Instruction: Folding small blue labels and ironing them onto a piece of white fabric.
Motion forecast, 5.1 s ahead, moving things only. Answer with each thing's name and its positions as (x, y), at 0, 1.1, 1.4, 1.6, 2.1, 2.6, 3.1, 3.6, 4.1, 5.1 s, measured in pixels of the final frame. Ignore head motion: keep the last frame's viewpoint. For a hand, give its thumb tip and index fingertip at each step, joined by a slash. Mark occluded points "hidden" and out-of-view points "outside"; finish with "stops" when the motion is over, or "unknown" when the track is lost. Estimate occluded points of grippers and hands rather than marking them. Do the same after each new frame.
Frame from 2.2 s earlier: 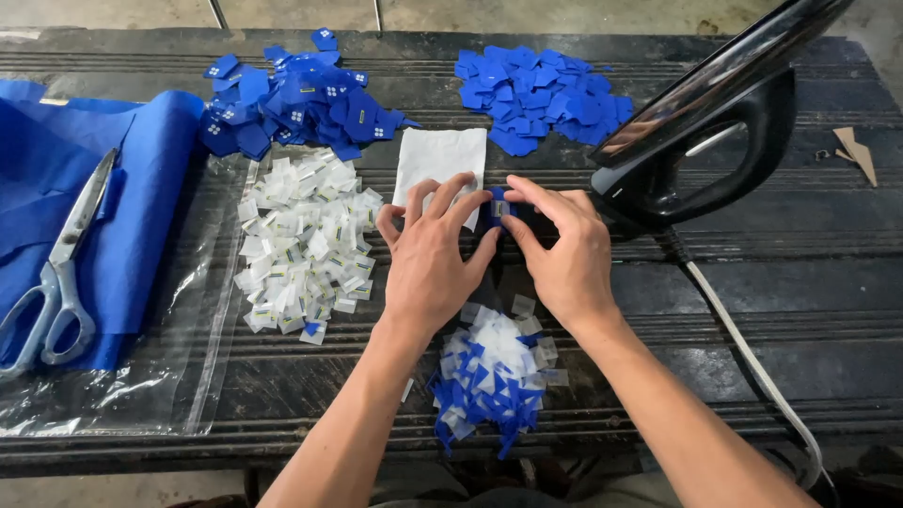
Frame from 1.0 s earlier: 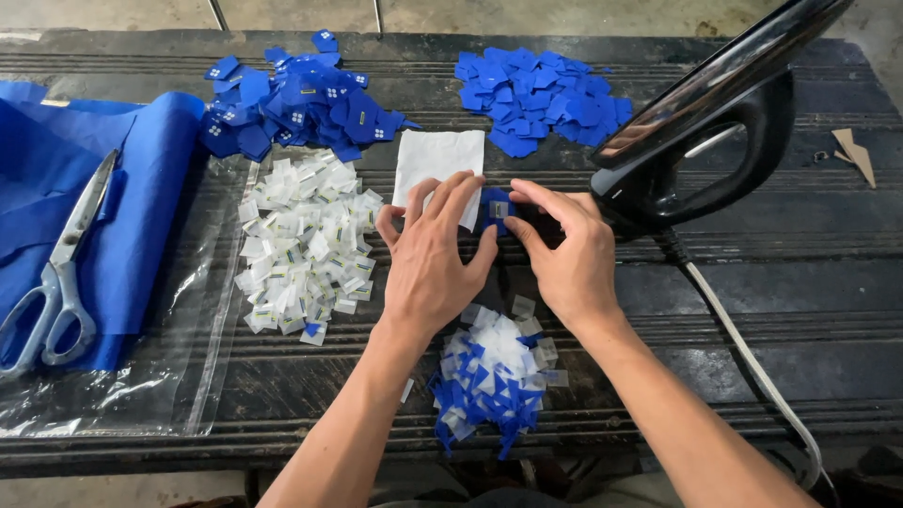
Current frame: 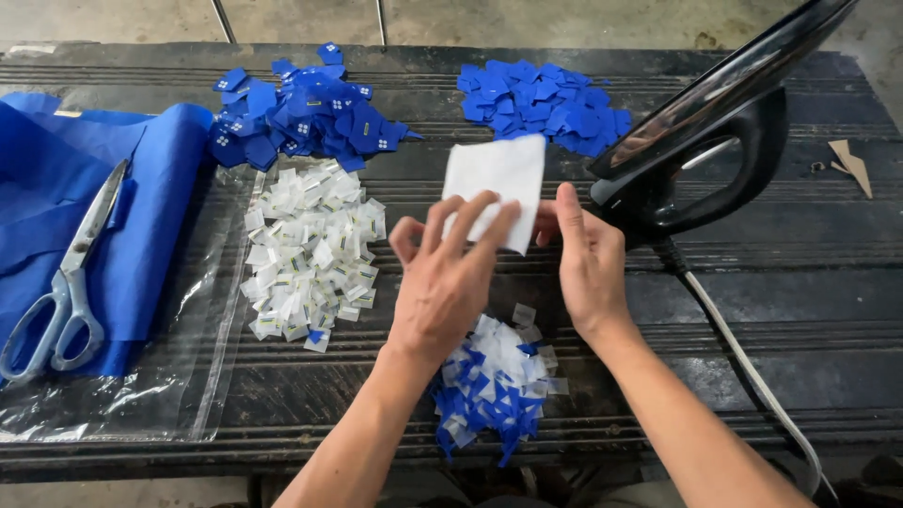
black clothes iron: (707, 135) (707, 135) (707, 135) (707, 135) (707, 135) (705, 135) (611, 154) (625, 218) (621, 232) (629, 228)
white folded cloth: (492, 193) (502, 228) (498, 231) stops
left hand: (482, 238)/(516, 206) (466, 226)/(445, 187) (499, 239)/(485, 196) (498, 245)/(486, 212) (496, 246)/(486, 212) (496, 248)/(484, 214) (502, 252)/(484, 213) stops
right hand: (566, 187)/(518, 219) (548, 222)/(568, 195) (528, 231)/(531, 219) (529, 235)/(530, 222) (618, 219)/(627, 221) (706, 181)/(711, 182) (656, 131)/(662, 123) (604, 152)/(652, 160) (587, 183)/(639, 187) (589, 177)/(640, 181)

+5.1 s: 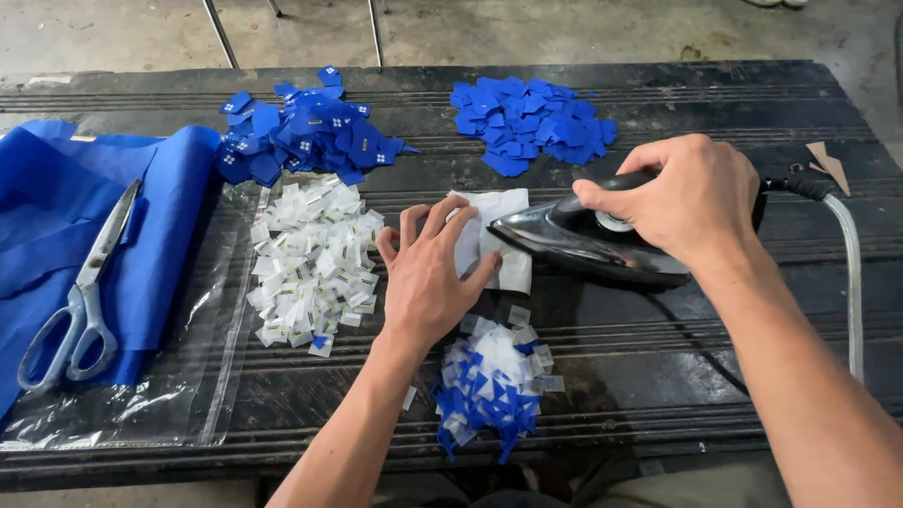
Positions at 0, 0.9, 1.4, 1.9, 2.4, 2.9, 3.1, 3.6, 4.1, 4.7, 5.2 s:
black clothes iron: (614, 230) (625, 209) (659, 111) (681, 127) stops
white folded cloth: (491, 240) (491, 240) (489, 240) (490, 239) (491, 237) (490, 236) (488, 235) (490, 232) (480, 212) (426, 206) (429, 214)
left hand: (497, 257)/(477, 218) (498, 257)/(477, 218) (496, 258)/(477, 220) (497, 256)/(476, 218) (505, 263)/(486, 211) (482, 276)/(490, 233) (504, 278)/(494, 227) (506, 284)/(493, 234) (478, 235)/(481, 228) (430, 239)/(448, 209) (460, 236)/(460, 216)
right hand: (574, 183)/(623, 186) (605, 156)/(649, 152) (742, 78)/(710, 117) (755, 135)/(712, 165) (623, 198)/(642, 214) (550, 228)/(548, 218) (546, 228)/(542, 222) (548, 221)/(527, 215) (526, 236)/(511, 241) (516, 242)/(504, 235) (497, 241)/(505, 222)

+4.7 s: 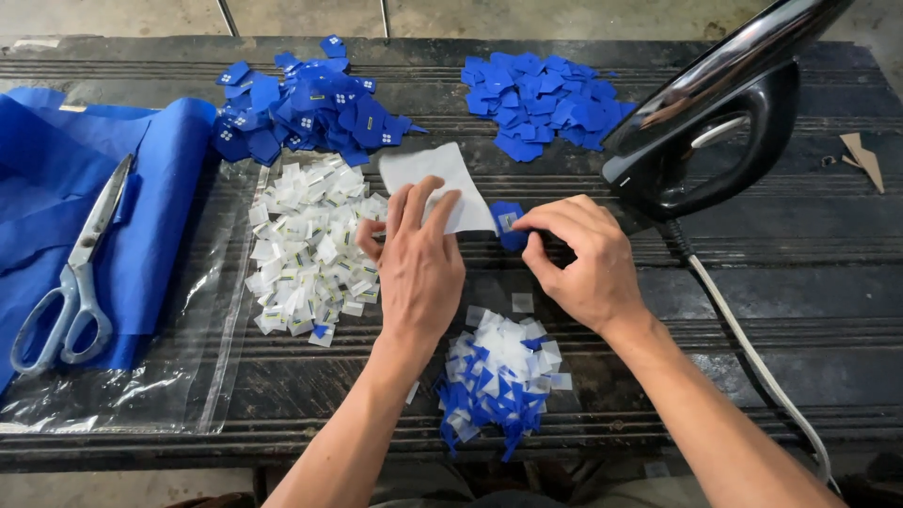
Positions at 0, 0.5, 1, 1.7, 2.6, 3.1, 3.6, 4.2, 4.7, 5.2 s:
small blue fabric piece: (508, 224) (509, 223) (502, 215) (501, 213) (508, 209) (506, 210) (487, 200) (483, 198) (489, 205) (510, 211)
small translucent label: (508, 222) (509, 220) (502, 214) (506, 216) (511, 212) (517, 208) (509, 269) (506, 317) hidden hidden
left hand: (438, 227)/(458, 196) (470, 225)/(471, 203) (493, 245)/(489, 189) (503, 225)/(498, 222) (492, 231)/(501, 220) (491, 229)/(495, 208) (476, 217)/(472, 196) (473, 218)/(470, 195) (488, 228)/(484, 218) (492, 233)/(494, 218)
right hand: (529, 233)/(517, 226) (508, 231)/(518, 211) (509, 221)/(513, 205) (515, 219)/(511, 210) (518, 217)/(515, 214) (527, 209)/(526, 209) (525, 265)/(519, 264) (516, 328)/(512, 311) (497, 230)/(504, 200) (508, 227)/(515, 225)

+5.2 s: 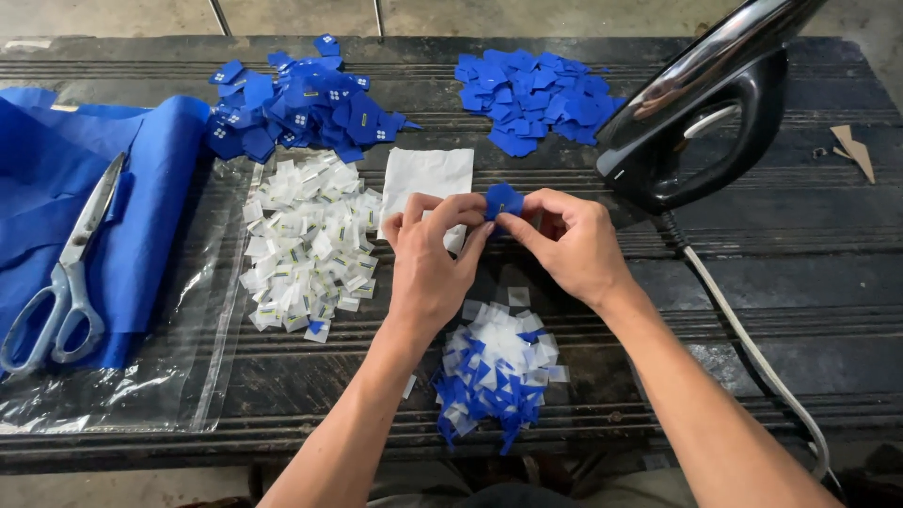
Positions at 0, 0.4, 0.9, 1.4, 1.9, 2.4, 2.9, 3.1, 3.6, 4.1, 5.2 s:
small blue fabric piece: (504, 205) (507, 207) (492, 196) (330, 108) hidden hidden hidden hidden hidden hidden hidden
small blue fabric piece: hidden hidden hidden hidden hidden hidden (515, 163) (521, 172) (523, 195) (504, 218) (505, 217)
left hand: (487, 227)/(488, 211) (489, 224)/(486, 187) (483, 209)/(476, 198) (350, 112)/(351, 112) (413, 158)/(421, 149) (470, 207)/(468, 195) (485, 228)/(511, 180) (490, 231)/(509, 182) (498, 207)/(502, 165) (444, 203)/(464, 175) (376, 214)/(357, 187)
right hand: (503, 220)/(509, 219) (499, 218)/(507, 215) (531, 183)/(511, 216) (513, 198)/(508, 231) (511, 201)/(507, 223) (498, 204)/(509, 156) (511, 205)/(521, 175) (524, 202)/(523, 183) (537, 210)/(520, 210) (513, 212)/(505, 203) (518, 211)/(509, 205)

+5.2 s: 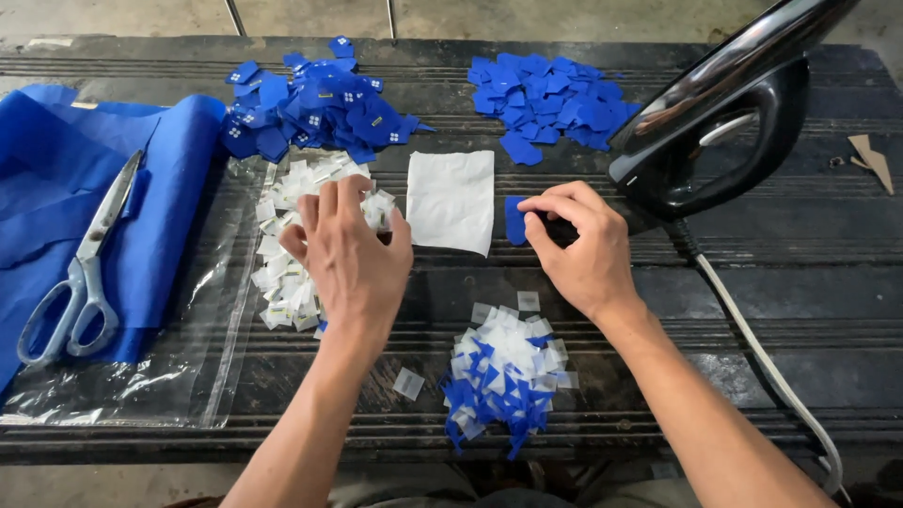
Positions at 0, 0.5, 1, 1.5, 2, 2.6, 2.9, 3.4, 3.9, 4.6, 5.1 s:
small translucent label: hidden hidden hidden (392, 185) (513, 212) (538, 197) (539, 204) (538, 199) (540, 198) (539, 201) (527, 200)
small translucent label: hidden hidden hidden (467, 200) hidden hidden hidden (359, 176) hidden hidden hidden
left hand: (389, 215)/(371, 187) (385, 227)/(370, 196) (377, 218)/(364, 189) (377, 190)/(370, 148) (501, 219)/(503, 177) (464, 211)/(464, 208) (465, 211)/(463, 210) (361, 166)/(364, 170) (447, 288)/(398, 179) (393, 266)/(358, 167) (497, 186)/(491, 164)
right hand: (530, 214)/(522, 208) (528, 215)/(521, 209) (529, 215)/(521, 209) (529, 210)/(522, 203) (507, 221)/(504, 198) (529, 204)/(539, 196) (525, 210)/(540, 199) (529, 205)/(538, 198) (540, 201)/(540, 199) (540, 204)/(538, 202) (522, 210)/(530, 197)

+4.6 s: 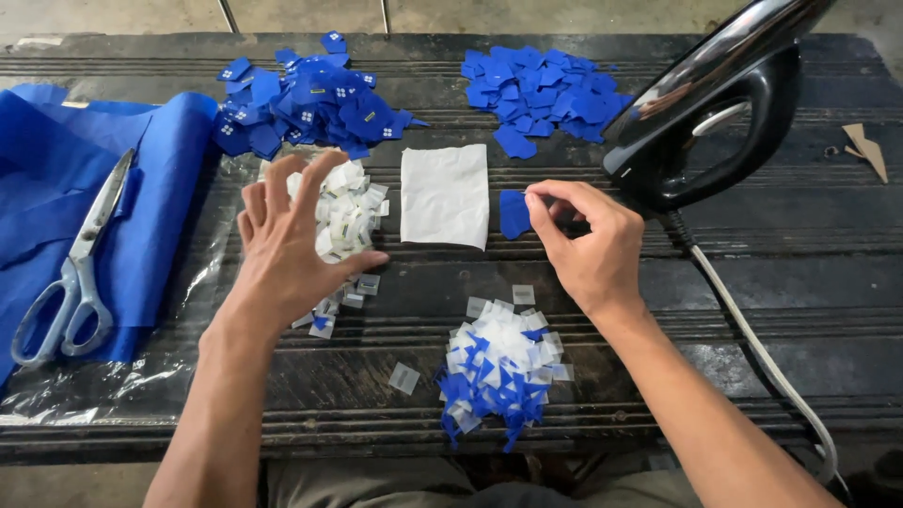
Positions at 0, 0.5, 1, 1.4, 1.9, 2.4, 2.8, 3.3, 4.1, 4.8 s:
small translucent label: (531, 193) (518, 193) (514, 195) (511, 197) (518, 194) (529, 190) (511, 203) (511, 209) stops
left hand: (386, 261)/(348, 163) (488, 179)/(482, 158) (508, 197)/(500, 177) (503, 199)/(500, 181) (507, 223)/(503, 196) (506, 231)/(501, 205) (505, 232)/(499, 204) stops
right hand: (532, 196)/(529, 194) (514, 203)/(521, 189) (510, 205)/(518, 192) (509, 212)/(519, 186) (515, 207)/(519, 195) (531, 200)/(527, 189) (514, 210)/(509, 203) (515, 212)/(515, 187) stops

